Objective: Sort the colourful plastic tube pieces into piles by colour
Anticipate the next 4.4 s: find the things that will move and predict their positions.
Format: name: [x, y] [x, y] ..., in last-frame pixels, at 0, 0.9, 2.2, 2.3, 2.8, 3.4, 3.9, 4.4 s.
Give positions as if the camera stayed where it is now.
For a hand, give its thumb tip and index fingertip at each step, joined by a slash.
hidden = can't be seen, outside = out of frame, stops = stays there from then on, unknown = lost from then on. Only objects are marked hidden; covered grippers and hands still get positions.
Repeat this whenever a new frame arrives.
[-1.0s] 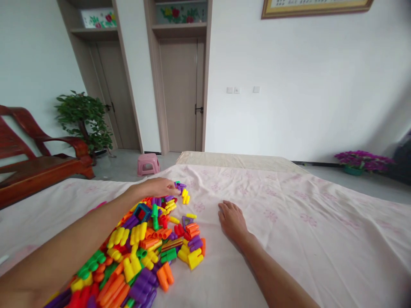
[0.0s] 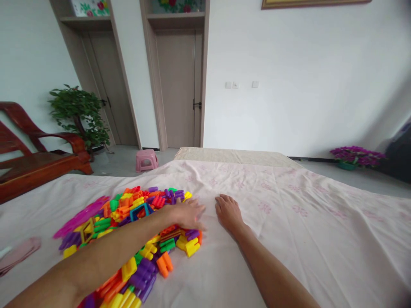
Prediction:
heap of colourful plastic tube pieces: hidden [125, 254] [162, 236] [162, 235] [161, 244] [166, 238] [172, 242] [173, 244]
flat magenta plastic tray: [82, 216] [82, 216] [82, 216] [82, 216] [82, 216] [104, 204] [143, 192] [89, 218]
blue square plastic frame: [139, 213] [139, 213] [151, 205] [154, 207] [193, 213] stops

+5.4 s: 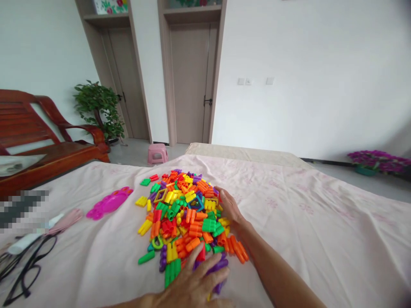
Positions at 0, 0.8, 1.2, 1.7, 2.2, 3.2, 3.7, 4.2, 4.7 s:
heap of colourful plastic tube pieces: [186, 218] [179, 216] [173, 211] [178, 216] [171, 214] stops
orange tube piece: hidden hidden hidden hidden hidden [228, 186] [234, 189] [214, 200] hidden
left hand: outside/[232, 305] [242, 298]/[242, 273] [218, 219]/[216, 217] [164, 179]/[167, 180] [148, 187]/[153, 187] [147, 187]/[150, 188] stops
right hand: [222, 191]/[214, 187] [232, 186]/[221, 183] [223, 194]/[213, 192] [220, 195]/[216, 192] [207, 185]/[202, 184] [227, 186]/[226, 180] [234, 193]/[232, 188] [215, 196]/[209, 189] [214, 187]/[210, 185]

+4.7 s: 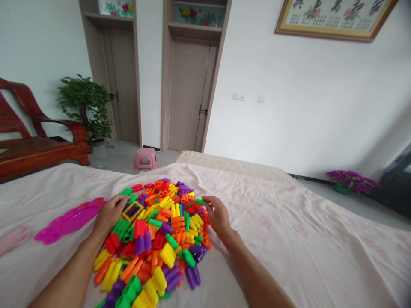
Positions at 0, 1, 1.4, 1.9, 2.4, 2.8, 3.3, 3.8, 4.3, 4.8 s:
green tube piece: [200, 202] [233, 204] [238, 203] [235, 208] stops
green tube piece: hidden hidden hidden [187, 218] [193, 208] [234, 200] [237, 204] stops
right hand: [206, 203]/[201, 200] [233, 206]/[235, 201] [234, 201]/[236, 198] [186, 226]/[186, 215] [196, 211]/[193, 207] [235, 198]/[234, 191] [237, 202]/[233, 198] [230, 202]/[227, 197] [187, 222]/[183, 216] [186, 222]/[184, 216]

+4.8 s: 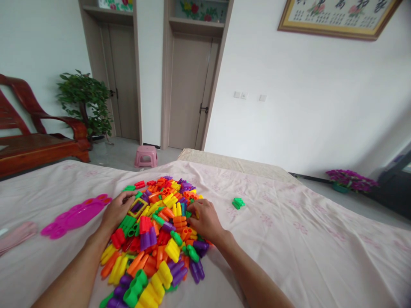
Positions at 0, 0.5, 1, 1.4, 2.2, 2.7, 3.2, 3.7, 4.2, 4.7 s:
green tube piece: [189, 215] [210, 206] [212, 210] [226, 195] [246, 204] [239, 202] [246, 205] stops
green tube piece: hidden hidden hidden hidden hidden [200, 235] [200, 235] [200, 234] [245, 192] [245, 200]
right hand: [190, 219]/[188, 213] [214, 207]/[210, 202] [212, 212]/[212, 204] [225, 202]/[224, 194] [245, 208]/[246, 201] [231, 202]/[230, 199] [206, 238]/[205, 234] [209, 231]/[204, 232] [250, 195]/[249, 197] [251, 198]/[250, 204]

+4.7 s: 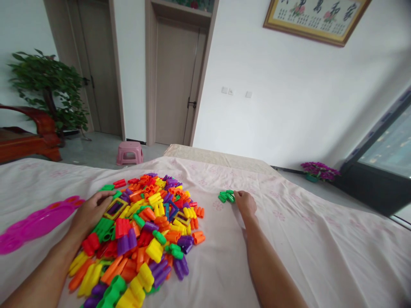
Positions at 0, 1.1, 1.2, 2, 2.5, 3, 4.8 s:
green tube piece: hidden [176, 197] [175, 197] [207, 205] [224, 188] [231, 192] hidden
green tube piece: [176, 252] [176, 252] [176, 252] [176, 252] [176, 252] [176, 252] [208, 190]
right hand: [236, 191]/[235, 197] [179, 197]/[176, 196] [179, 195]/[178, 195] [211, 207]/[205, 204] [226, 189]/[224, 186] [231, 193]/[226, 191] [209, 194]/[211, 193]

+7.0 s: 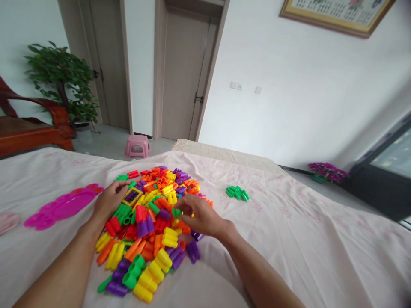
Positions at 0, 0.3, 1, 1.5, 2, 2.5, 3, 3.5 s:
green tube piece: [177, 213] [223, 184] [241, 199] [239, 194] [237, 199] [237, 199] [237, 199] hidden
green tube piece: [154, 208] [154, 208] [154, 208] [154, 208] [154, 208] [155, 204] [167, 186] [228, 188]
right hand: [183, 217]/[177, 211] [225, 187]/[222, 182] [243, 197]/[242, 194] [238, 195]/[237, 191] [163, 200]/[151, 194] [169, 198]/[154, 197] [174, 189]/[169, 182] [232, 188]/[231, 187]

